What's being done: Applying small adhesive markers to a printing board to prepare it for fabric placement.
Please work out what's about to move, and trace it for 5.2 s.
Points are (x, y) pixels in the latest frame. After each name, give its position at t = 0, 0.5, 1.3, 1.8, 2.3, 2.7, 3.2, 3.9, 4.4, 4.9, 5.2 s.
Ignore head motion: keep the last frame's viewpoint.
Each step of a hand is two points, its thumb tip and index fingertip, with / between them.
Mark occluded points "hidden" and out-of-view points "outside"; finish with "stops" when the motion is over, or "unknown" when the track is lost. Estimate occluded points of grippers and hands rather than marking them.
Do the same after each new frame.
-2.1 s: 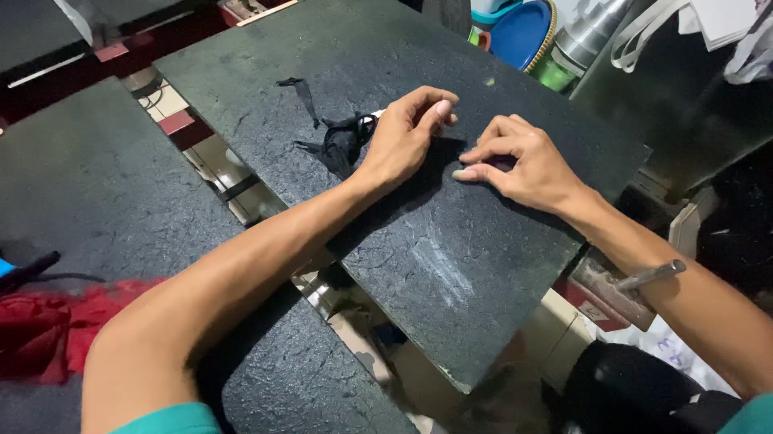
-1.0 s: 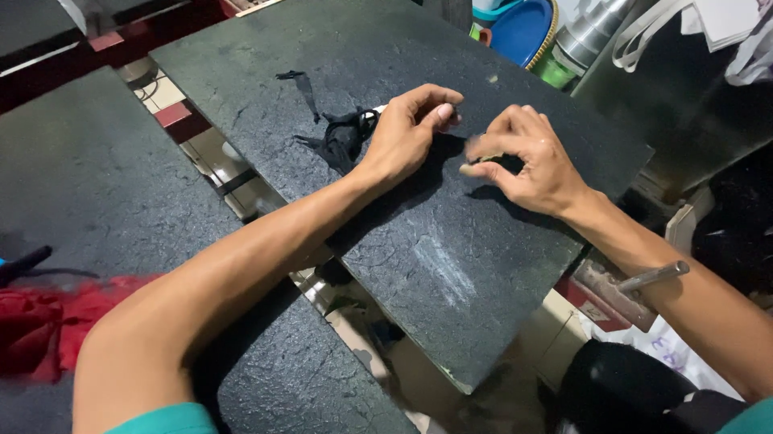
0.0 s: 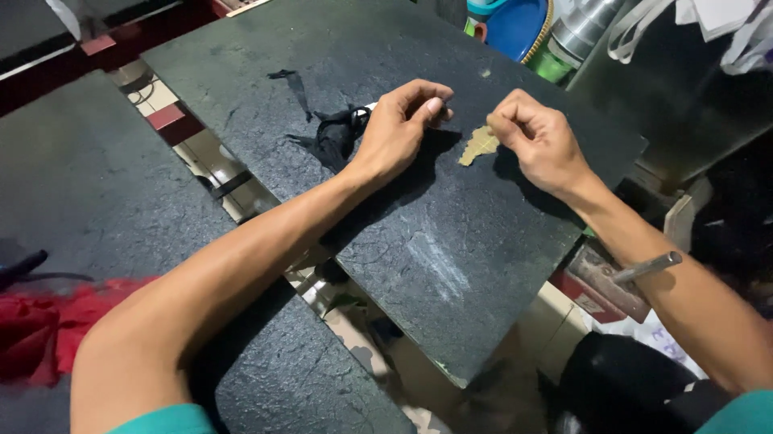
small black adhesive wad: hidden hidden (467, 128) (469, 130) (471, 133) (462, 118) (463, 124) (444, 101) hidden hidden hidden
left hand: (441, 101)/(455, 90) (458, 110)/(462, 97) (473, 135)/(483, 120) (452, 138)/(472, 139) (467, 131)/(477, 129) (461, 115)/(470, 105) (455, 108)/(472, 111) (457, 106)/(455, 104) (429, 91)/(448, 90) (449, 99)/(455, 97) (433, 109)/(455, 92)
right hand: (491, 119)/(491, 138) (523, 109)/(484, 108) (508, 108)/(467, 144) (523, 98)/(467, 148) (530, 93)/(472, 137) (527, 96)/(465, 124) (523, 96)/(472, 114) (472, 161)/(466, 152) (466, 156)/(464, 160) (471, 152)/(474, 163) (478, 132)/(468, 134)

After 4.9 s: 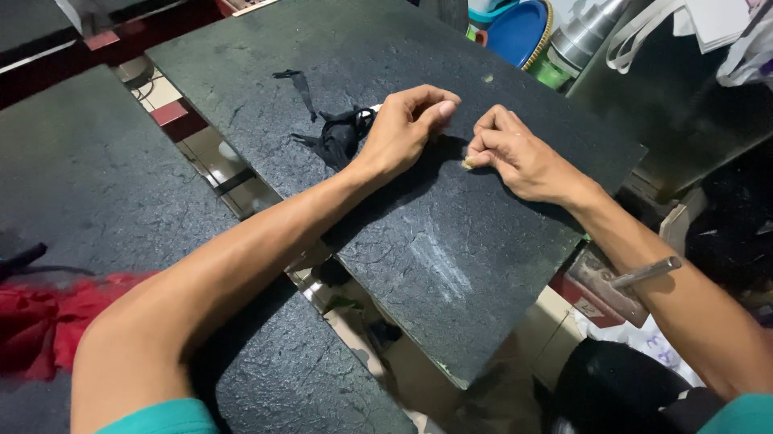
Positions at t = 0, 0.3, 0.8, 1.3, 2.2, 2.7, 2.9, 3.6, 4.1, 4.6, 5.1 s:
left hand: (453, 103)/(459, 102) (437, 112)/(460, 97) (452, 113)/(465, 97) (455, 93)/(445, 129) (444, 98)/(452, 109) (463, 111)/(461, 111) (442, 120)/(467, 101) (451, 105)/(461, 100) (438, 92)/(454, 92) stops
right hand: (473, 156)/(477, 167) (481, 136)/(471, 138) (472, 160)/(470, 163) (483, 151)/(480, 169) (480, 153)/(477, 163) (486, 152)/(481, 163) (495, 127)/(491, 130) (482, 148)/(480, 163) (499, 127)/(506, 131) (482, 154)/(482, 162) (489, 150)/(485, 163)

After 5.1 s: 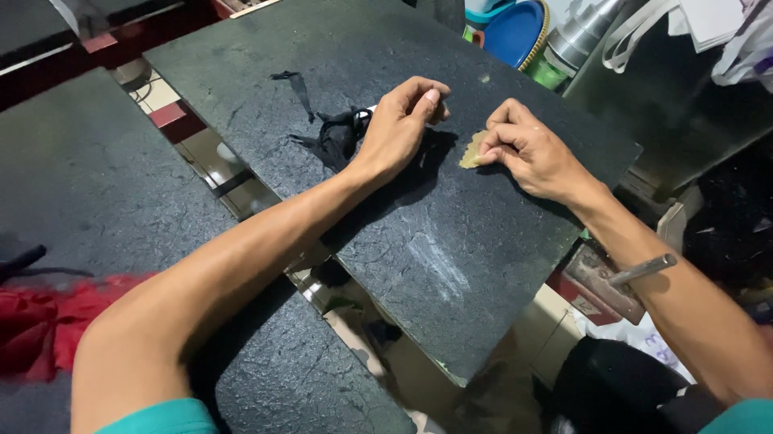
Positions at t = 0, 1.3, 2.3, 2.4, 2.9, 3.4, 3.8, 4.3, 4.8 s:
small black adhesive wad: hidden hidden hidden hidden (463, 120) (471, 133) (470, 130) (471, 131) (471, 139)
left hand: (433, 92)/(449, 94) (442, 85)/(445, 113) (446, 88)/(445, 112) (448, 96)/(451, 107) (467, 139)/(477, 105) (478, 142)/(485, 120) (471, 135)/(481, 120) (471, 135)/(479, 124) (474, 138)/(482, 129)
right hand: (486, 150)/(483, 162) (486, 153)/(484, 160) (491, 145)/(489, 156) (510, 124)/(515, 142) (513, 122)/(487, 136) (505, 127)/(479, 139) (513, 113)/(477, 130) (517, 115)/(479, 124) (535, 104)/(481, 117)

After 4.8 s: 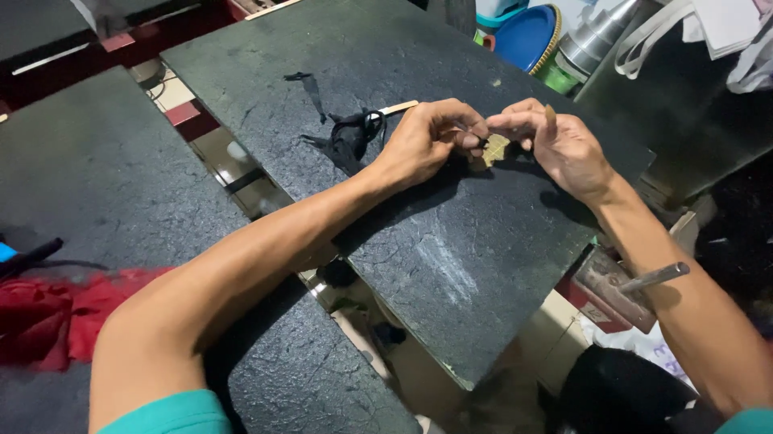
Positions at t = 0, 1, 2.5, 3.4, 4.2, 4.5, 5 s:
small black adhesive wad: (482, 142) (473, 123) hidden hidden (482, 133) stops
left hand: (485, 141)/(493, 133) (484, 132)/(486, 113) (450, 92)/(460, 104) (457, 101)/(462, 100) (482, 146)/(491, 121) (487, 145)/(491, 126) (489, 143)/(491, 126)
right hand: (547, 109)/(492, 121) (496, 151)/(484, 124) (495, 157)/(487, 145) (513, 150)/(518, 167) (514, 139)/(493, 132) (509, 146)/(491, 129) (507, 139)/(496, 121)

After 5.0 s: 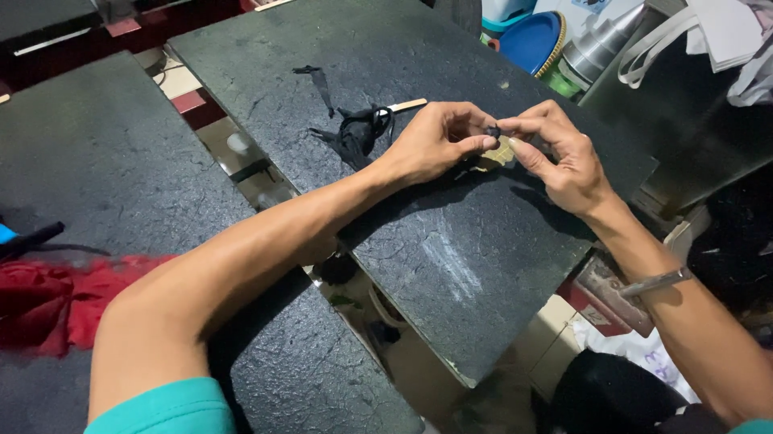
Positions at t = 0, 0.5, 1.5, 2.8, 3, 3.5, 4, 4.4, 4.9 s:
small black adhesive wad: (493, 131) (490, 132) (485, 128) (461, 109) hidden hidden hidden hidden hidden
left hand: (498, 144)/(500, 127) (496, 146)/(496, 122) (489, 135)/(504, 113) (468, 83)/(450, 140) (473, 89)/(465, 130) (477, 98)/(475, 121) stops
right hand: (516, 141)/(505, 122) (502, 156)/(501, 125) (517, 159)/(498, 125) (550, 167)/(516, 157) (536, 169)/(517, 158) (516, 158)/(517, 158) (521, 147)/(516, 156) (522, 143)/(518, 157) (515, 147)/(518, 153)

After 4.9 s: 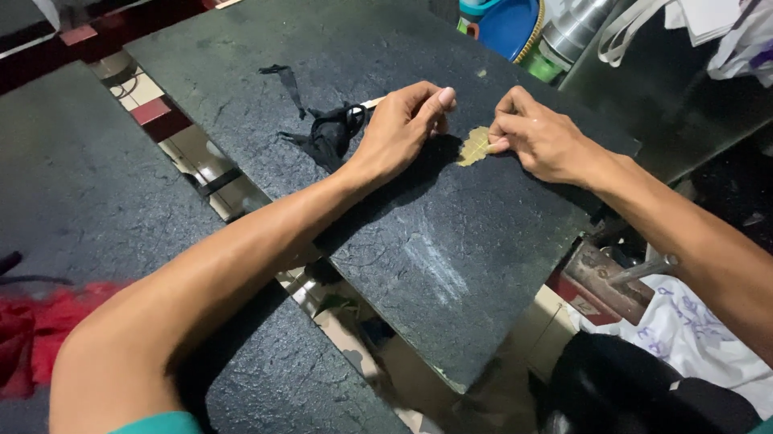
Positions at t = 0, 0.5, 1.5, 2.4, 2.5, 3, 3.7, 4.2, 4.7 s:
left hand: (452, 87)/(457, 108) (455, 102)/(462, 100) (464, 117)/(468, 120) (473, 145)/(478, 120) (481, 154)/(479, 122) (473, 145)/(470, 111) (447, 83)/(448, 117) (457, 99)/(459, 115) (445, 96)/(458, 82)
right hand: (498, 137)/(501, 143) (518, 125)/(518, 141) (507, 96)/(515, 111) (475, 112)/(481, 128) (479, 111)/(481, 126) (478, 112)/(479, 126) (514, 154)/(497, 132) (510, 175)/(487, 150) (500, 147)/(489, 147)

